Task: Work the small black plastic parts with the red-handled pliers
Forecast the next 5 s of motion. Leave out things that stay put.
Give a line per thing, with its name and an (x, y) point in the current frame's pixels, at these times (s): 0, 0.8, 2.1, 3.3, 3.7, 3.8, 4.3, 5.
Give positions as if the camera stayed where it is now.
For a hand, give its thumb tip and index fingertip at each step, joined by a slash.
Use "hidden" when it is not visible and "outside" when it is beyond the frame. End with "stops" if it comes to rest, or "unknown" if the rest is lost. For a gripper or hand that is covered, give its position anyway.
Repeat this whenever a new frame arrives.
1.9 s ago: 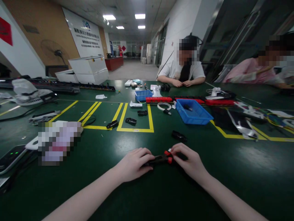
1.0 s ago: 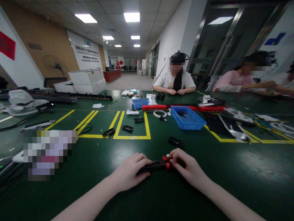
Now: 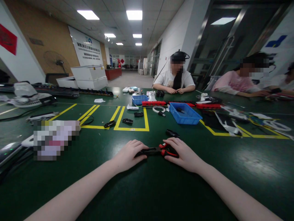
left hand: (146, 157)/(149, 151) (143, 154)/(146, 148) (144, 153)/(148, 148) (145, 161)/(145, 157) (143, 160)/(146, 156) (143, 159)/(146, 156) (144, 159)/(146, 155) (145, 164)/(148, 149)
right hand: (166, 157)/(163, 142) (166, 158)/(166, 148) (168, 151)/(167, 139) (165, 158)/(165, 146) (165, 157)/(164, 145) (164, 159)/(163, 146) (164, 159)/(163, 147) (163, 161)/(161, 149)

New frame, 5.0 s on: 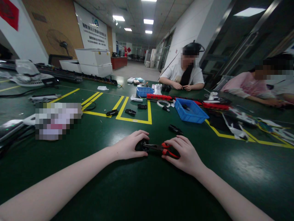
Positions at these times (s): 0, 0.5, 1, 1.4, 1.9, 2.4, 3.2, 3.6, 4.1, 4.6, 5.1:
red-handled pliers: (164, 149) (164, 149) (164, 149) (164, 149) (164, 149) (164, 149) (163, 155) (164, 154) (164, 154) (163, 153) (166, 150)
small black plastic part: (142, 145) (142, 145) (142, 145) (142, 145) (142, 145) (142, 145) (140, 151) stops
left hand: (146, 156)/(151, 141) (147, 154)/(151, 138) (147, 154)/(151, 138) (147, 154)/(151, 139) (147, 154)/(151, 139) (148, 154)/(150, 138) (149, 165)/(141, 149) (149, 164)/(142, 149) (150, 164)/(143, 151) stops
right hand: (164, 155)/(164, 144) (165, 155)/(164, 143) (165, 155)/(163, 141) (165, 154)/(164, 141) (165, 155)/(164, 141) (164, 155)/(164, 143) (163, 161)/(163, 149) (164, 161)/(163, 149) (164, 161)/(162, 148) (164, 157)/(163, 142) (165, 156)/(164, 141)

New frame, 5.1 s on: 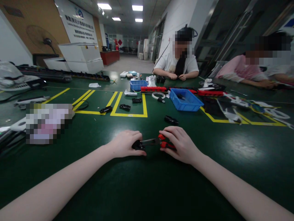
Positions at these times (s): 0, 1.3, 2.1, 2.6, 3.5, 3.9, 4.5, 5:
small black plastic part: (138, 145) (138, 145) (137, 145) (138, 144) (138, 144) (138, 144) (139, 139) (140, 142)
left hand: (146, 154)/(139, 143) (146, 152)/(139, 144) (146, 151)/(138, 144) (145, 151)/(138, 144) (146, 151)/(138, 143) (147, 149)/(139, 143) (142, 143)/(145, 134) (143, 144)/(149, 134)
right hand: (162, 147)/(159, 132) (161, 151)/(160, 137) (158, 152)/(159, 141) (159, 150)/(158, 139) (158, 151)/(158, 140) (159, 151)/(158, 140) (162, 145)/(162, 136) (162, 147)/(161, 137)

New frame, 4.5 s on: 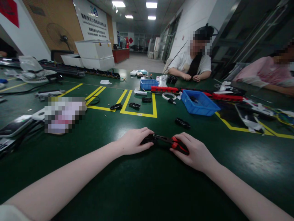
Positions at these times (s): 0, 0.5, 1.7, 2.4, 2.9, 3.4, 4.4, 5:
left hand: (152, 144)/(154, 135) (152, 146)/(159, 135) (153, 143)/(158, 134) (153, 144)/(156, 135) (153, 144)/(156, 134) (153, 142)/(155, 133) (153, 143)/(154, 134) (154, 143)/(160, 131)

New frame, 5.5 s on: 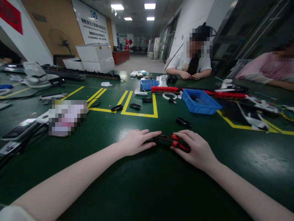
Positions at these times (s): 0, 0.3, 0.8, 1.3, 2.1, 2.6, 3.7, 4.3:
left hand: (155, 144)/(161, 132) (154, 144)/(161, 130) (155, 144)/(161, 131) (155, 143)/(162, 131) (154, 144)/(162, 132) (154, 144)/(162, 132) (156, 144)/(158, 134) (154, 143)/(158, 137)

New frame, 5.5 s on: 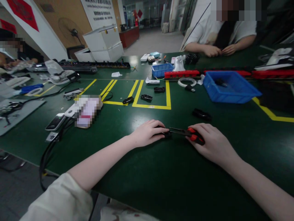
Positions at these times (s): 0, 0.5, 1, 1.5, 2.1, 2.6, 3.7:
red-handled pliers: (191, 134) (190, 135) (191, 137) (191, 137) stops
small black plastic part: (165, 134) (163, 136) (163, 139) (161, 139) (162, 138) (160, 140) (161, 141)
left hand: (163, 137)/(169, 132) (160, 136)/(167, 132) (164, 145)/(169, 140) (162, 143)/(170, 138) (159, 143)/(168, 140) (165, 149)/(167, 142) (168, 149)/(167, 142)
right hand: (190, 138)/(188, 129) (184, 141)/(191, 132) (192, 136)/(191, 132) (194, 135)/(192, 133) (193, 136)/(191, 134) (190, 138)/(190, 136) (188, 142)/(190, 138)

